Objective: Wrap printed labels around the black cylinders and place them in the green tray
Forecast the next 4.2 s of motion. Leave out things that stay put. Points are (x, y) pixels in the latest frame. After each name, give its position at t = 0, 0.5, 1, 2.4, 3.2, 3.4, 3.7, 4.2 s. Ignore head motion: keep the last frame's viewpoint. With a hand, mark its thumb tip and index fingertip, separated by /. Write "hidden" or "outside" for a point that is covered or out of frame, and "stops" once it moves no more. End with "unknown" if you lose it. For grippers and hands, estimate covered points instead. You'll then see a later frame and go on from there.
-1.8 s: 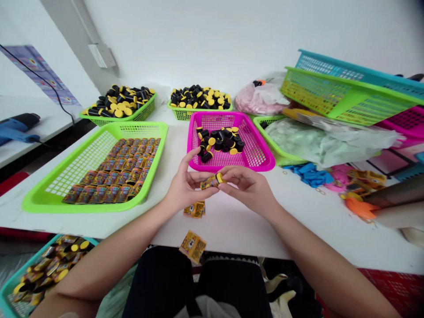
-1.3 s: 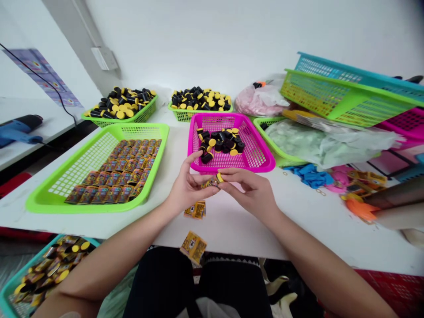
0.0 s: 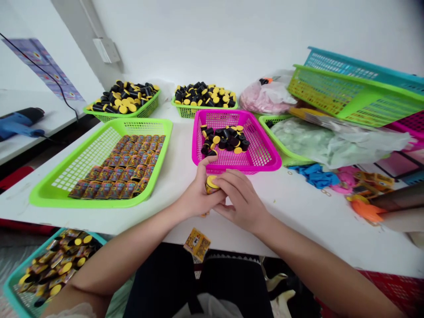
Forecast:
black cylinder with yellow cap: (212, 184) (210, 190) (209, 199) hidden hidden hidden hidden hidden
printed orange label sleeve: (209, 188) (206, 194) (205, 204) hidden hidden hidden hidden hidden
black cylinder with yellow cap: hidden hidden hidden (238, 142) (241, 153) (243, 154) (245, 158) (238, 170)
printed orange label sleeve: (197, 244) (197, 244) (197, 244) (197, 244) (197, 181) (213, 163) (219, 178) (214, 175)
left hand: (227, 195)/(218, 161) (227, 204)/(224, 161) (225, 220)/(232, 173) (130, 150)/(134, 145) (201, 183)/(208, 179) (224, 166)/(220, 161) (226, 176)/(225, 184) (214, 165)/(218, 168)
right hand: (215, 198)/(211, 182) (210, 210)/(208, 196) (214, 220)/(208, 199) (236, 146)/(241, 133) (240, 160)/(244, 145) (244, 161)/(249, 146) (249, 163)/(252, 150) (242, 174)/(245, 161)

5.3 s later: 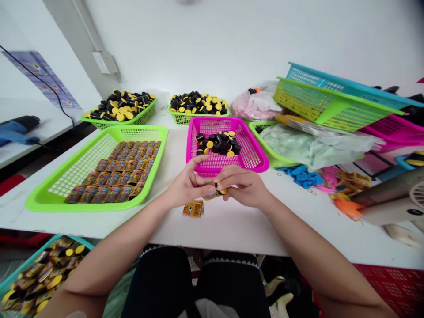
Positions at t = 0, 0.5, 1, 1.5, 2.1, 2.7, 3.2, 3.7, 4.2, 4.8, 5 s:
black cylinder with yellow cap: (216, 189) (213, 173) (206, 183) (210, 181) (209, 181) (203, 184) (209, 186) hidden hidden hidden hidden
printed orange label sleeve: (211, 193) (212, 179) (203, 188) (206, 183) (205, 183) (201, 189) (205, 190) hidden hidden hidden hidden
black cylinder with yellow cap: hidden hidden hidden hidden hidden hidden hidden hidden (227, 154) (239, 164) (235, 164)
left hand: (215, 190)/(209, 157) (212, 180)/(200, 159) (221, 191)/(213, 170) (211, 187)/(207, 163) (213, 189)/(210, 160) (216, 190)/(208, 160) (220, 196)/(216, 180) (155, 143)/(152, 141) (157, 152)/(157, 151) (188, 247)/(191, 228) (175, 243)/(189, 232)
right hand: (219, 195)/(217, 192) (211, 194)/(213, 165) (208, 195)/(206, 178) (213, 184)/(213, 174) (212, 186)/(213, 175) (206, 197)/(199, 185) (208, 196)/(204, 187) (222, 154)/(222, 151) (228, 159)/(224, 157) (231, 161)/(228, 159) (230, 164)/(226, 162)

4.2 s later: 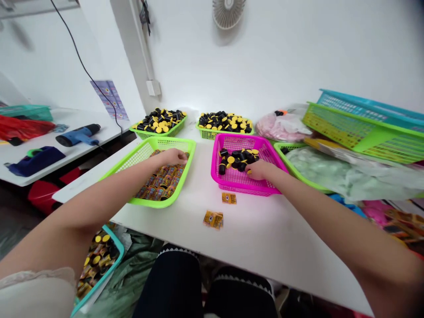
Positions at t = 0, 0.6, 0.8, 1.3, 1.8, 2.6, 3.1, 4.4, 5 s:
black cylinder with yellow cap: (250, 170) (264, 182) (259, 181) (265, 174) (258, 180) (246, 191) (241, 194) (239, 195) (254, 187)
printed orange label sleeve: hidden (210, 234) (210, 238) (217, 207) (231, 192) (230, 192) (229, 194) (229, 196) (228, 192)
left hand: (186, 161)/(185, 160) (206, 255)/(210, 238) (196, 247)/(210, 240) (215, 209)/(222, 203) (235, 190)/(236, 178) (243, 202)/(225, 163) (240, 206)/(237, 177) (231, 207)/(241, 191) (231, 184)/(232, 181)
right hand: (250, 176)/(246, 173) (255, 178)/(252, 176) (254, 181)/(250, 179) (259, 179)/(270, 165) (263, 181)/(261, 174) (249, 191)/(246, 185) (242, 191)/(241, 192) (245, 188)/(242, 195) (264, 182)/(258, 184)

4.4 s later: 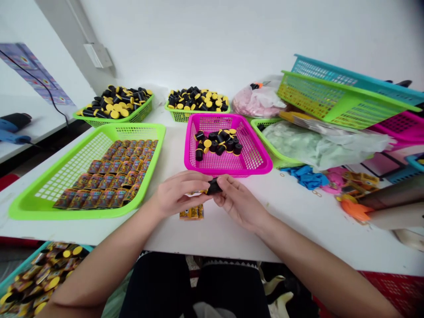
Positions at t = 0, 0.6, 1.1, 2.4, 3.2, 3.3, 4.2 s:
black cylinder with yellow cap: (214, 186) (230, 174) (226, 180) (216, 185) (207, 190) (206, 189) (196, 201)
printed orange label sleeve: (201, 191) (202, 183) (205, 187) (210, 187) (203, 195) (202, 195) (188, 208)
left hand: (207, 201)/(213, 185) (204, 175)/(206, 169) (209, 176)/(209, 180) (219, 195)/(213, 167) (222, 200)/(209, 161) (219, 197)/(205, 160) (210, 208)/(205, 189)
right hand: (219, 177)/(218, 184) (240, 168)/(235, 171) (234, 177)/(232, 173) (229, 172)/(231, 187) (207, 202)/(202, 194) (208, 201)/(201, 194) (206, 214)/(202, 200)

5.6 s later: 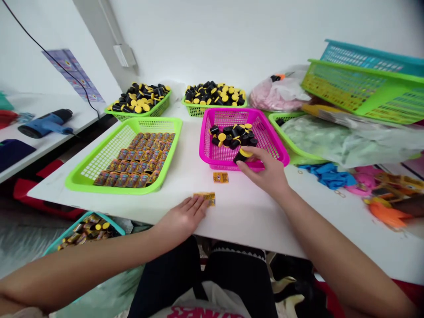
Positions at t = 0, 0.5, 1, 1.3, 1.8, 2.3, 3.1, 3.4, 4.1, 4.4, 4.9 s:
black cylinder with yellow cap: (242, 156) (241, 155) (251, 151) (245, 155) (255, 158) (242, 165) (235, 165) (233, 166) (224, 169) (223, 171) (215, 180)
printed orange label sleeve: (206, 200) (209, 210) (224, 187) (213, 199) (224, 172) (227, 174) (218, 172) (219, 172) (219, 171) (220, 174) (212, 185)
left hand: (199, 216)/(210, 204) (192, 231)/(215, 220) (217, 182)/(223, 183) (209, 197)/(211, 206) (221, 175)/(222, 148) (222, 180)/(217, 147) (222, 178)/(205, 145) (228, 183)/(208, 144) (230, 178)/(202, 137) (232, 180)/(205, 139) (232, 191)/(223, 161)
right hand: (239, 163)/(243, 150) (239, 164)/(239, 150) (247, 160)/(254, 145) (242, 165)/(245, 152) (263, 157)/(267, 157) (250, 163)/(252, 161) (238, 166)/(246, 167) (233, 170)/(246, 170) (234, 172)/(230, 171) (219, 190)/(222, 165) (216, 197)/(213, 181)

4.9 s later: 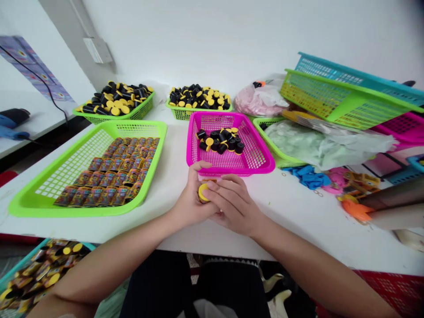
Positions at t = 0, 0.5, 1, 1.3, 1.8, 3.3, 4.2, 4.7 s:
black cylinder with yellow cap: (205, 193) (205, 200) (153, 183) hidden hidden hidden hidden hidden
printed orange label sleeve: (202, 198) (201, 203) (147, 188) hidden hidden hidden hidden hidden
black cylinder with yellow cap: hidden hidden hidden hidden (213, 155) (238, 168) (215, 185) (212, 190)
printed orange label sleeve: (196, 213) (196, 213) (196, 213) (196, 213) (196, 213) (216, 179) (210, 187) (209, 195)
left hand: (223, 203)/(212, 170) (224, 216)/(218, 171) (166, 191)/(162, 179) (120, 139)/(116, 136) (140, 151)/(138, 147) (213, 179)/(220, 175) (221, 191)/(205, 151) (229, 204)/(220, 177)
right hand: (206, 211)/(203, 195) (213, 214)/(206, 210) (214, 170)/(211, 152) (210, 147)/(208, 135) (209, 159)/(208, 157) (246, 171)/(239, 157) (222, 189)/(219, 184) (215, 204)/(209, 189)

